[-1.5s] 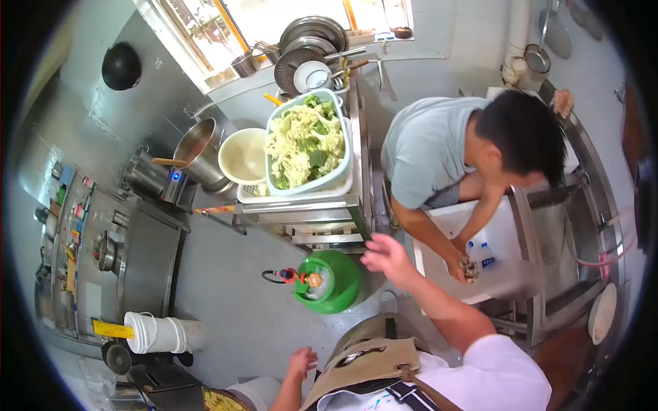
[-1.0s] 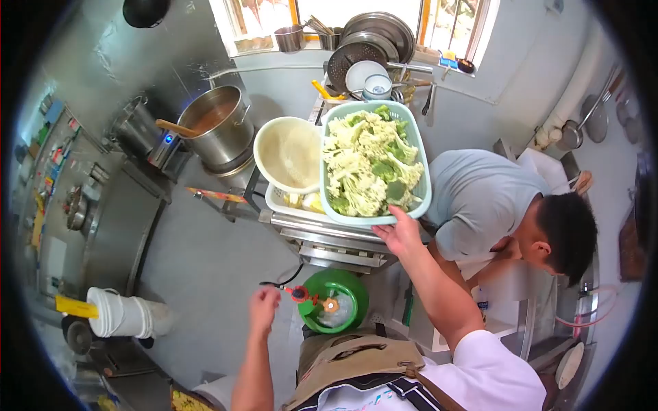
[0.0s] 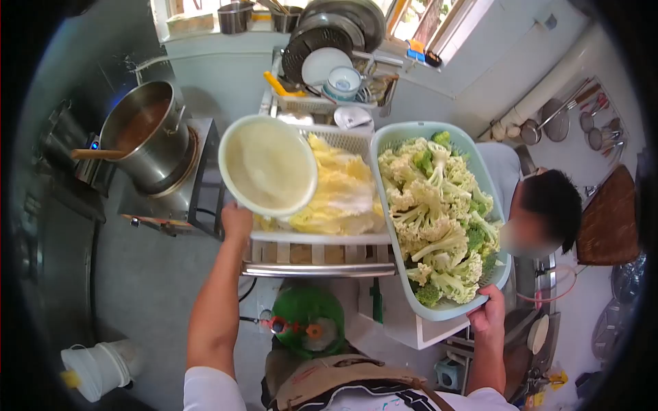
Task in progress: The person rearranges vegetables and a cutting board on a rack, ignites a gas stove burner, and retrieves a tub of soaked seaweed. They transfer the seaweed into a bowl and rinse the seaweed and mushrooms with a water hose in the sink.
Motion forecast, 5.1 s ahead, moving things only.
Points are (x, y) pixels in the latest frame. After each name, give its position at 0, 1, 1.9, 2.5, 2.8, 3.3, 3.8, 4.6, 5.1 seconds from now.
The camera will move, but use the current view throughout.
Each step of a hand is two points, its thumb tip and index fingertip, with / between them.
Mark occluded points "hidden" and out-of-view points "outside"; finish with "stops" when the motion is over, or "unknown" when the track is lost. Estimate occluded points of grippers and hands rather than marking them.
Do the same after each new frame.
light blue basket of cauliflower: (440, 218) (351, 147) stops
round cream plastic colander: (267, 165) (262, 148) stops
white rectangular basket of cabbage: (327, 190) (321, 210) (322, 211) (322, 211) (320, 212) (321, 215) (316, 198) stops
round wooden cutting board: (519, 354) (519, 354) (519, 354) (519, 354) (519, 354) (519, 354) (519, 354) (519, 377) (510, 376)
left hand: (248, 202)/(247, 198) (252, 203)/(248, 198) (256, 185)/(251, 185) (256, 183)/(252, 181) (253, 187)/(250, 184) (251, 191)/(234, 185) (367, 366)/(353, 359) (497, 378)/(492, 374) (524, 350)/(512, 349)
right hand: (482, 288)/(474, 273) (422, 176)/(414, 172) (409, 174)/(396, 173) (409, 174)/(397, 172) (405, 174)/(394, 173) (401, 176)/(392, 178) (488, 303)/(482, 301) (524, 393)/(522, 392) (517, 390)/(508, 388)

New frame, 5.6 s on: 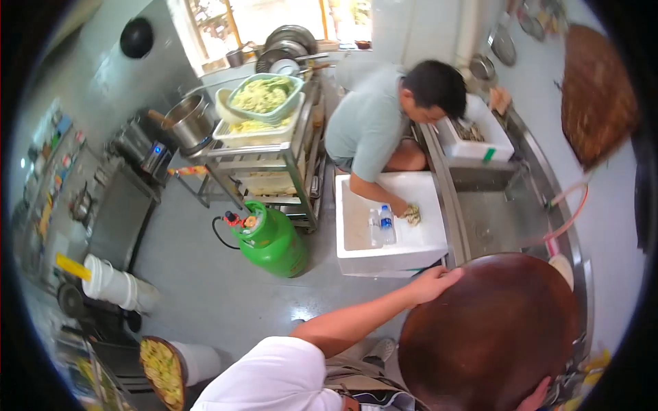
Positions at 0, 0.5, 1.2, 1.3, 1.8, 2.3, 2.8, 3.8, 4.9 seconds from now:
round wooden cutting board: (488, 334) (236, 163) (231, 91) (227, 93) (228, 107) (230, 103) (191, 106) stops
left hand: (459, 271)/(451, 277) (187, 143)/(203, 148) (176, 99)/(187, 99) (176, 103)/(188, 102) (188, 115)/(200, 117) (188, 125)/(191, 126) (200, 274)/(201, 282) (166, 211)/(166, 218) (159, 194)/(158, 194)
right hand: (550, 377)/(546, 376) (380, 187)/(390, 182) (290, 82)/(301, 82) (280, 84)/(295, 82) (276, 99)/(291, 98) (264, 93)/(279, 92) (208, 157)/(210, 158) (199, 102)/(208, 95) (220, 75)/(226, 80)

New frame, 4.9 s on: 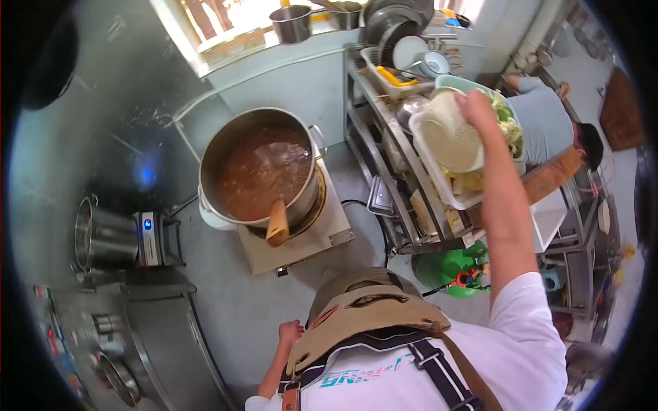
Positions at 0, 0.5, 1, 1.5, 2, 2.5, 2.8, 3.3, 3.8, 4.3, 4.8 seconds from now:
round cream plastic colander: (450, 132) (453, 113) (398, 311) (351, 335) (248, 340) (243, 330) (233, 320) (239, 328) (239, 328) (251, 327) (271, 317)
mesh skimmer with wooden handle: (278, 219) (278, 219) (278, 219) (273, 216) (268, 213) (260, 190) (250, 180) (259, 207) (270, 197) (260, 212) (280, 212)
left hand: (304, 330)/(299, 329) (302, 328)/(301, 327) (329, 302)/(325, 313) (323, 347)/(325, 344) (241, 359)/(243, 358) (234, 341)/(236, 342) (224, 333)/(226, 333) (231, 337)/(233, 338) (231, 338)/(232, 337) (241, 338)/(241, 338) (258, 329)/(258, 329)
right hand: (456, 93)/(467, 104) (485, 94)/(489, 108) (413, 311)/(424, 315) (366, 363)/(368, 353) (258, 205)/(254, 210) (277, 235)/(276, 220) (280, 277)/(284, 218) (281, 270)/(284, 231) (297, 277)/(291, 252) (287, 261)/(277, 252) (371, 333)/(369, 326)

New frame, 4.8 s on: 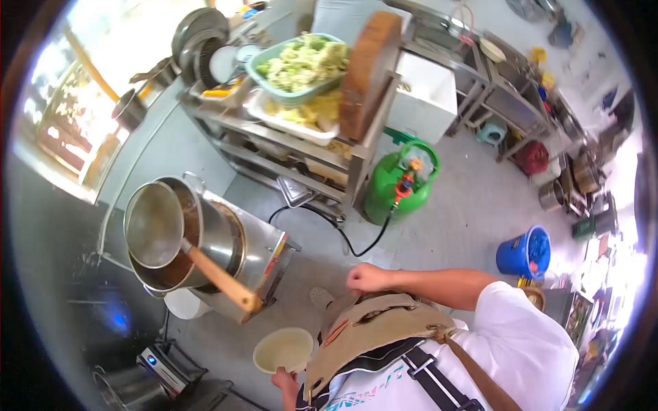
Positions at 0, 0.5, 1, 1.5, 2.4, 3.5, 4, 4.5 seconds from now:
round cream plastic colander: (283, 350) (360, 279) (427, 218) (422, 186) (520, 165) (501, 74) stops
left hand: (281, 368)/(281, 367) (350, 301)/(349, 301) (421, 242)/(419, 241) (338, 215)/(341, 219) (429, 201)/(426, 202) (473, 183)/(475, 186) (484, 178)/(486, 193) (472, 288)/(476, 286)
right hand: (350, 289)/(347, 286) (462, 279)/(462, 276) (457, 217)/(452, 227) (448, 201)/(445, 204) (525, 184)/(522, 184) (510, 83)/(508, 87) (487, 113)/(487, 116) (464, 193)/(465, 194)

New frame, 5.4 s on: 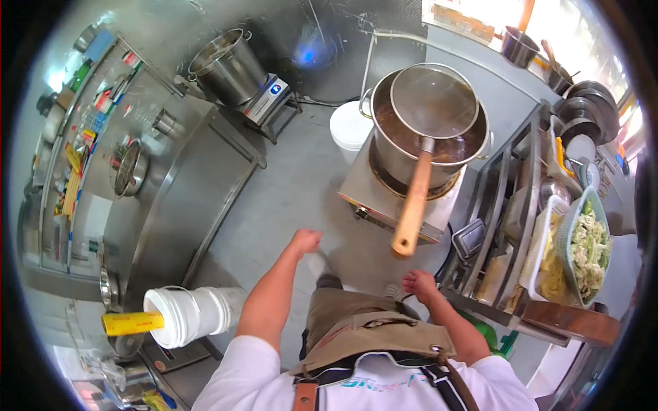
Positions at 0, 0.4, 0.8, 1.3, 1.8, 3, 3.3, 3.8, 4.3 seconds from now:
white lidded plastic bucket: (351, 128) (351, 128) (345, 113) (317, 115) (314, 100) stops
steel gas stove stand: (396, 195) (396, 195) (396, 195) (396, 195) (396, 195) (388, 173) (386, 170) (384, 167) (381, 166)
left hand: (323, 232)/(320, 238) (331, 149)/(327, 155) (337, 132)/(336, 137) (299, 126)/(298, 130) (350, 158)/(356, 169) (355, 165)/(361, 175) (355, 164)/(361, 174) (351, 160)/(356, 170) (348, 161)/(353, 175)
right hand: (413, 271)/(409, 271) (367, 257)/(363, 261) (300, 248)/(299, 252) (296, 232)/(295, 239) (306, 237)/(305, 242) (392, 210)/(392, 207) (390, 208)/(389, 204) (381, 204)/(382, 199) (374, 203)/(374, 198)

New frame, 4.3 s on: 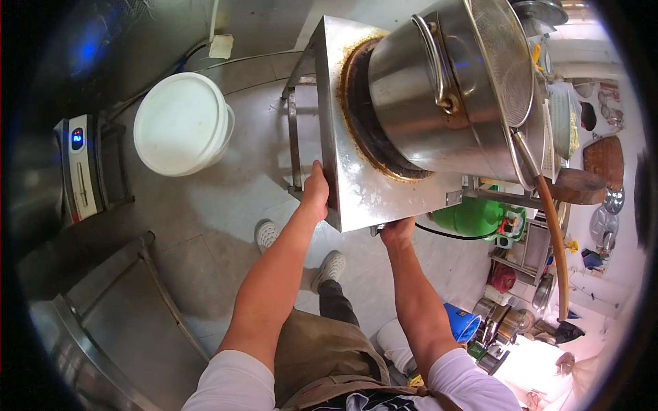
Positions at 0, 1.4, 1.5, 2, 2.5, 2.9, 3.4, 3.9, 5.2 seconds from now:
steel gas stove stand: (362, 134) (364, 139) (364, 138) (360, 142) (365, 152) (363, 145) (362, 143) (357, 145) (357, 145)
stove control knob: (375, 230) (375, 230) (375, 230) (375, 230) (375, 230) (377, 232) (365, 236) stops
left hand: (316, 162)/(329, 172) (324, 169)/(339, 175) (324, 170)/(339, 176) (323, 177)/(339, 183) (324, 181)/(342, 184) (316, 185)/(332, 185) (318, 189)/(327, 184) (284, 231)/(294, 225) (294, 236)/(303, 231)
right hand: (413, 199)/(399, 189) (412, 209)/(396, 197) (413, 209)/(397, 197) (415, 211)/(399, 200) (416, 203)/(398, 194) (405, 196)/(391, 189) (398, 209)/(385, 205) (374, 228)/(375, 222) (373, 229)/(375, 226)

